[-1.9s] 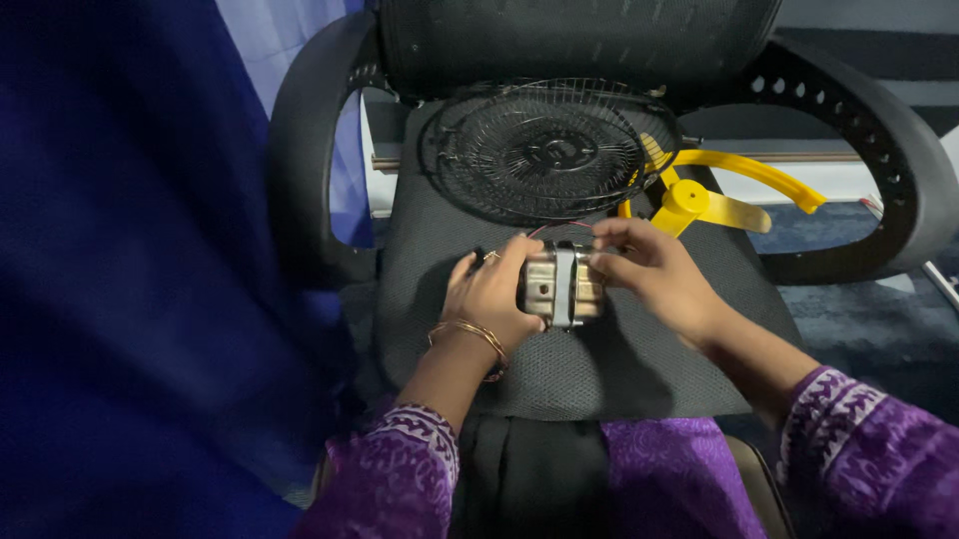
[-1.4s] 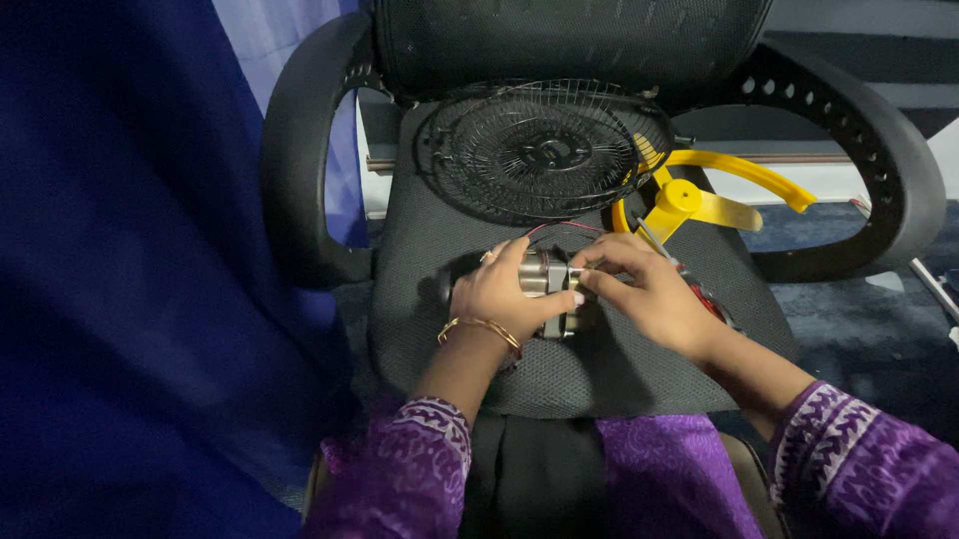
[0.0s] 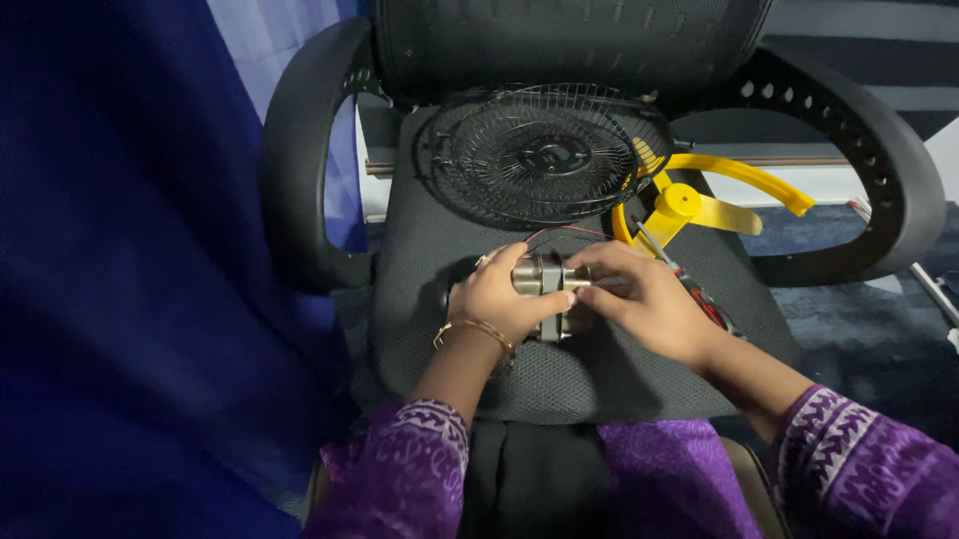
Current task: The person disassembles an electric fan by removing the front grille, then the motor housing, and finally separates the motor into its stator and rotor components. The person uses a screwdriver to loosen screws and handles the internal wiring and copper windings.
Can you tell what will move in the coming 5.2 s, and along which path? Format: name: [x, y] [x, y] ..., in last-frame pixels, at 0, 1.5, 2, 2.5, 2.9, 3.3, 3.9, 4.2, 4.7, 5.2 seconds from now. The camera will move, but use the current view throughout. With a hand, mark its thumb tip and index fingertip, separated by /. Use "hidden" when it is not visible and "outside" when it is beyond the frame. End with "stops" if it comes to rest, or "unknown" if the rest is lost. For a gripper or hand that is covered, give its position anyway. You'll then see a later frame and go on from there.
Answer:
right hand: [586, 295]/[574, 270] [584, 277]/[576, 267] [583, 280]/[574, 260] [578, 278]/[569, 263] [575, 272]/[571, 266] [588, 276]/[576, 265] [575, 280]/[575, 264] stops

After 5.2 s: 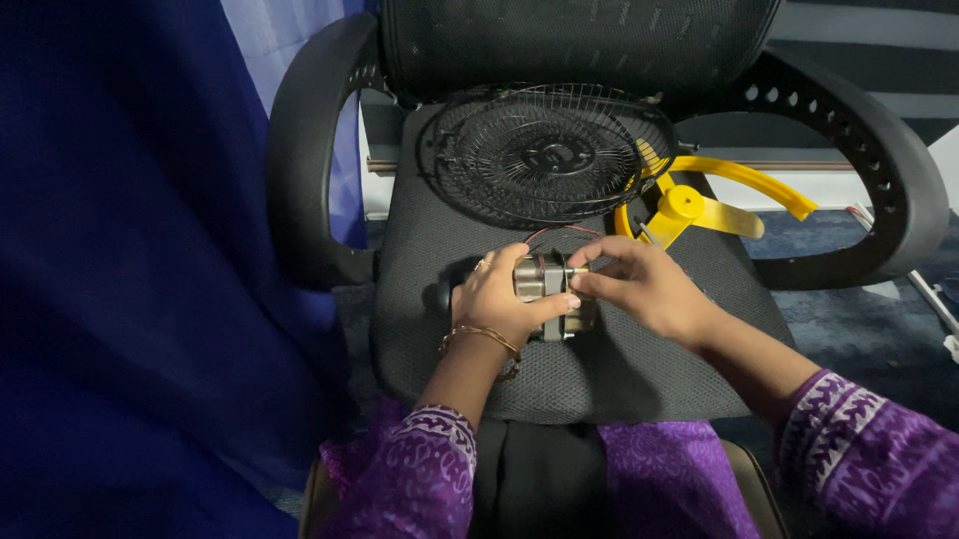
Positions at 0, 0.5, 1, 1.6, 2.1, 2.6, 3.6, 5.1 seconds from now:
silver motor screw: [577, 271] [579, 271] [577, 272] [579, 270] [579, 268] [580, 268] [582, 264] [662, 251]
right hand: [582, 283]/[574, 270] [583, 284]/[580, 265] [580, 281]/[574, 271] [583, 281]/[581, 263] [586, 280]/[579, 264] [588, 274]/[581, 268] [593, 275]/[577, 257] [668, 252]/[673, 239]

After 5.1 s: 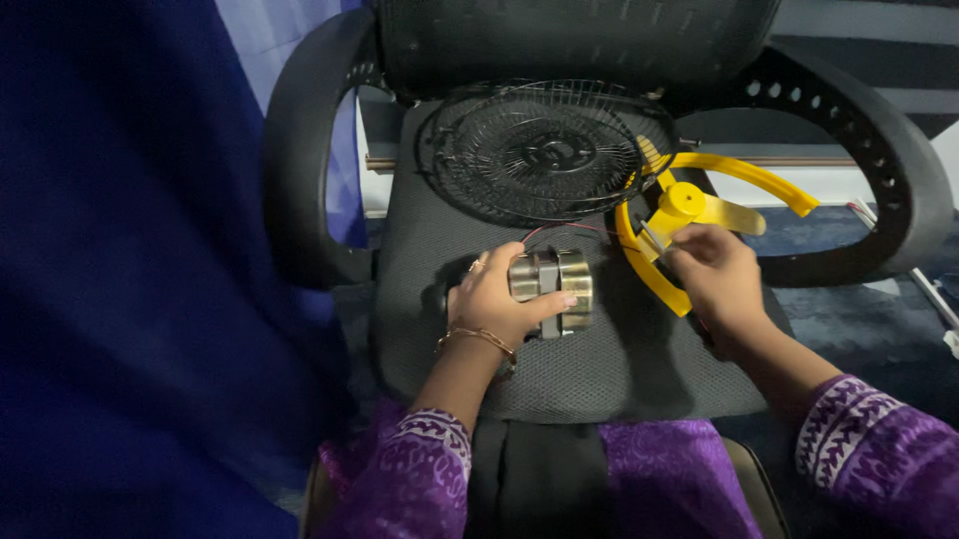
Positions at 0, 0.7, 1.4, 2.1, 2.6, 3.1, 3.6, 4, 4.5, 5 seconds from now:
red and black screwdriver: [668, 258] [668, 258] [695, 283] [679, 267] [606, 277] [570, 244] stops
silver motor screw: [664, 250] [717, 293] hidden hidden hidden hidden hidden hidden hidden hidden
left hand: [572, 304]/[521, 249] [569, 305]/[514, 247] [568, 305]/[514, 248] [571, 301]/[516, 247] [569, 305]/[517, 248] [580, 310]/[526, 250] [544, 284]/[528, 250] [543, 275]/[538, 264] [540, 272]/[540, 269] [537, 264]/[534, 263]
right hand: [670, 251]/[675, 238] [724, 292]/[716, 290] [690, 321]/[703, 289] [696, 297]/[701, 290] [624, 307]/[629, 294] [575, 277]/[568, 248] [582, 283]/[576, 262] [578, 282]/[575, 261] [563, 294]/[569, 262] [564, 294]/[574, 261]

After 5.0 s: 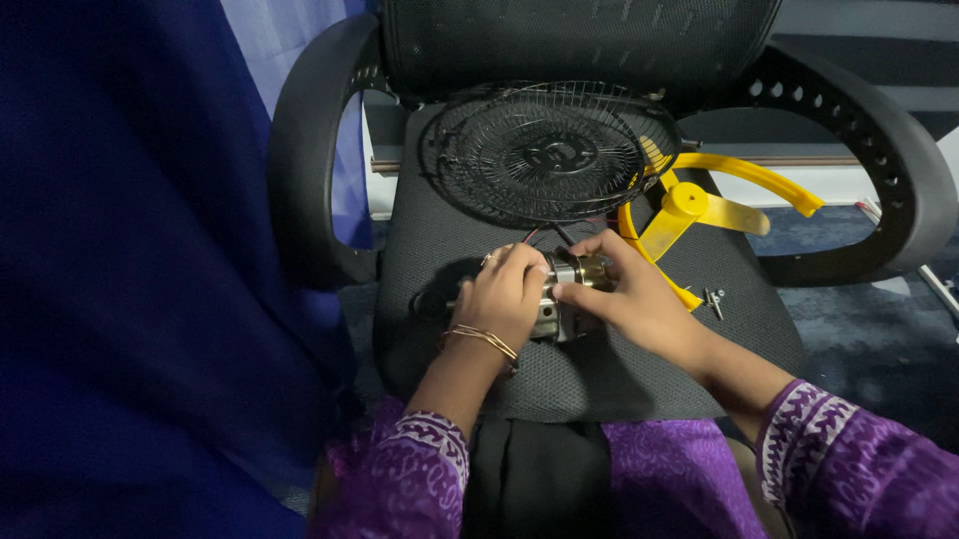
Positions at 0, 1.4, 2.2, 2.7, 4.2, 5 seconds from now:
metal fan motor: [560, 296] [561, 279] [555, 276] [556, 274] [567, 294] [564, 291]
silver motor screw: [580, 265] [655, 258] hidden hidden hidden hidden
left hand: [537, 265]/[535, 264] [620, 303]/[545, 234] [596, 314]/[540, 231] [535, 328]/[535, 224] [588, 314]/[539, 242] [583, 309]/[535, 246]
right hand: [565, 294]/[575, 261] [663, 269]/[657, 267] [673, 268]/[670, 262] [593, 318]/[591, 244] [596, 289]/[587, 263] [593, 287]/[580, 259]

